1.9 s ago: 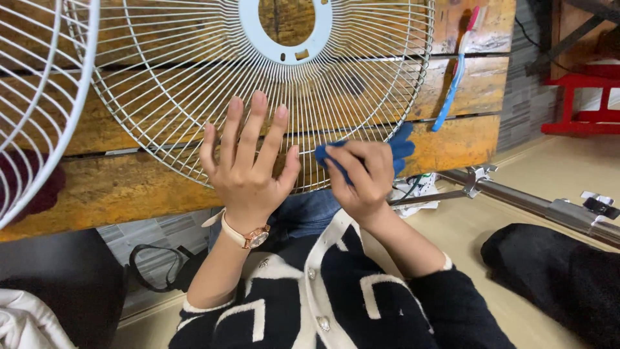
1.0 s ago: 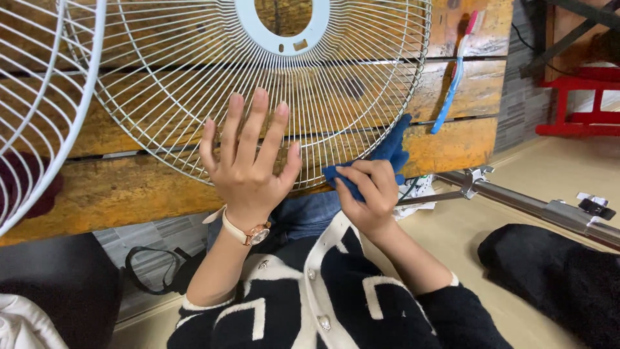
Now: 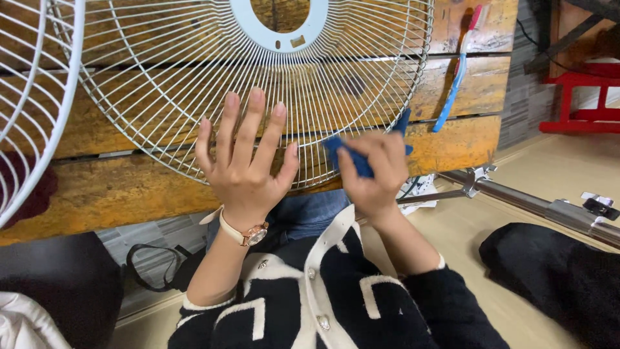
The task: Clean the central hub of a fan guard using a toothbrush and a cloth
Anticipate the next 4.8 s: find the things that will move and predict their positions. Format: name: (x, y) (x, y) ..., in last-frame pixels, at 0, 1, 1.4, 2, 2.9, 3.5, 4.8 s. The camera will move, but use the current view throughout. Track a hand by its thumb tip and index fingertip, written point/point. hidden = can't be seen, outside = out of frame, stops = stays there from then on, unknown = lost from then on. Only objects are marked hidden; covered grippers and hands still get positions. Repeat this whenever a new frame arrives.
white wire fan guard with open ring hub: (280, 7) (283, 4) (278, 3) (279, 5) (281, 2) (284, 2) (282, 21)
blue cloth: (363, 155) (370, 156) (362, 137) (363, 152) (361, 146) (359, 151) (366, 186)
left hand: (294, 135)/(283, 104) (288, 140)/(285, 106) (285, 139)/(284, 104) (275, 138)/(282, 105) (278, 137)/(285, 103) (279, 138)/(286, 104) (195, 123)/(184, 125)
right hand: (339, 150)/(345, 142) (326, 164)/(326, 155) (318, 137)/(318, 130) (308, 155)/(307, 155) (306, 145)/(303, 141) (303, 145)/(299, 139) (352, 176)/(363, 147)

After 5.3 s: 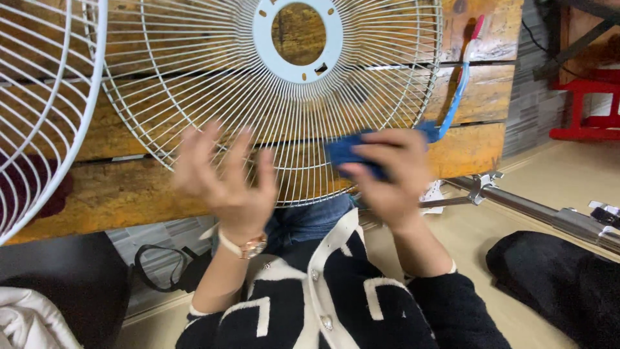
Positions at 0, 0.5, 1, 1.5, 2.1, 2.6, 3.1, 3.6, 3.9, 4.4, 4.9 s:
white wire fan guard with open ring hub: (298, 34) (300, 28) (296, 25) (296, 20) (296, 18) (296, 20) (293, 22) (291, 21) (294, 19) (295, 26) (293, 28)
blue cloth: (363, 153) (383, 172) (382, 171) (382, 167) (379, 173) (376, 161) (372, 158) (373, 164) (374, 168) (377, 171) (374, 165)
left hand: (266, 142)/(247, 127) (303, 142)/(294, 111) (301, 141)/(294, 107) (300, 139)/(294, 105) (301, 138)/(295, 104) (299, 140)/(293, 107) stops
right hand: (353, 160)/(368, 149) (341, 183)/(344, 177) (344, 181)/(346, 176) (346, 180)/(348, 175) (353, 186)/(356, 179) (344, 167)/(350, 158) (342, 157)/(345, 149) (344, 167)/(348, 160) (334, 178)/(335, 172) (333, 178)/(336, 172) (326, 168)/(328, 162)

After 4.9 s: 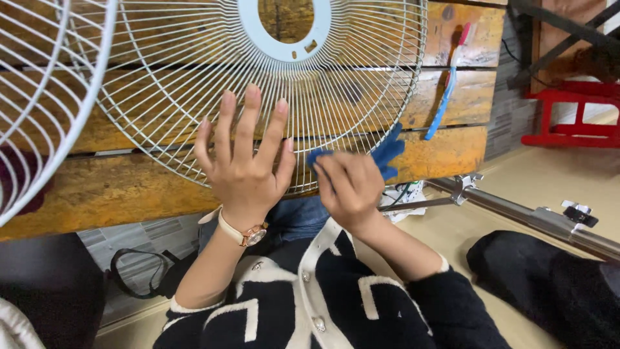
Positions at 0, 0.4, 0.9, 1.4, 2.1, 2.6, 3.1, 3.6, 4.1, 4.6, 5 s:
white wire fan guard with open ring hub: (286, 15) (284, 13) (286, 12) (285, 12) (281, 11) (287, 7) (292, 11) (289, 13) (288, 3) stops
blue cloth: (368, 158) (366, 149) (362, 153) (359, 156) (361, 169) (368, 178) (398, 148) (376, 166) (372, 155) (367, 153) (366, 146)
left hand: (291, 134)/(285, 99) (291, 133)/(285, 99) (278, 133)/(285, 98) (280, 133)/(285, 97) (276, 133)/(275, 101) (235, 114)/(220, 102) (279, 130)/(258, 107) (315, 129)/(281, 87) (311, 125)/(285, 85) stops
right hand: (320, 161)/(322, 155) (316, 149)/(318, 144) (312, 156)/(312, 151) (310, 160)/(308, 154) (319, 202)/(319, 196) (351, 175)/(362, 143) (405, 130)/(416, 130) (336, 185)/(336, 177) (344, 165)/(347, 154) (341, 155)/(344, 145) (338, 145)/(341, 136)

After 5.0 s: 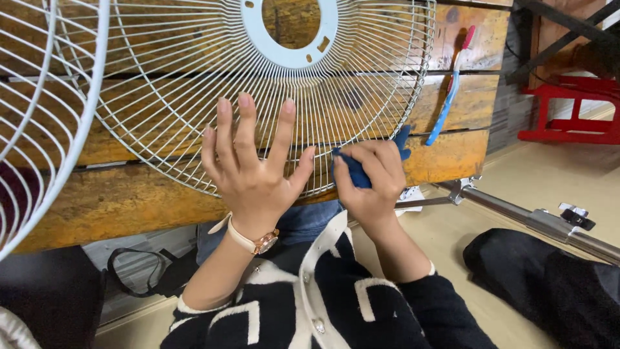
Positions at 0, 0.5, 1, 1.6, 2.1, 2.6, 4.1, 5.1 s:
blue cloth: (368, 162) (367, 166) (372, 175) (364, 154) (360, 161) (365, 177) (354, 163) (347, 174)
left hand: (312, 139)/(289, 102) (314, 138)/(292, 101) (313, 138)/(291, 101) (300, 135)/(291, 99) stops
right hand: (340, 160)/(343, 152) (341, 164)/(345, 158) (342, 178)/(347, 173) (330, 152)/(330, 143) (327, 157)/(326, 148) (338, 173)/(341, 166) (321, 159)/(322, 151) (327, 163)/(334, 156)

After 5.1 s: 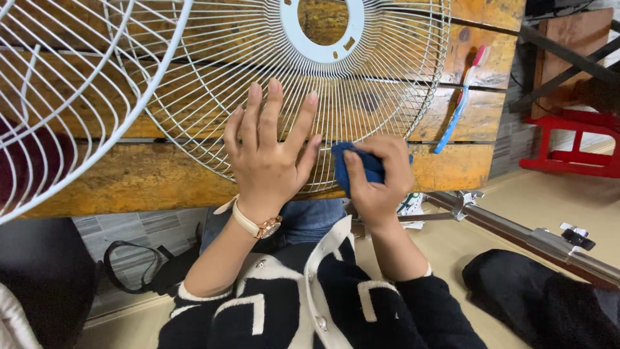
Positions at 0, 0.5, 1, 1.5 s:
blue cloth: (363, 165) (371, 173) (368, 180) (371, 187)
left hand: (319, 129)/(313, 94) (308, 124)/(308, 92) (304, 130)/(308, 98) (224, 102)/(192, 62)
right hand: (344, 153)/(352, 146) (324, 182)/(326, 176) (319, 188)/(320, 183) (344, 187)/(356, 167)

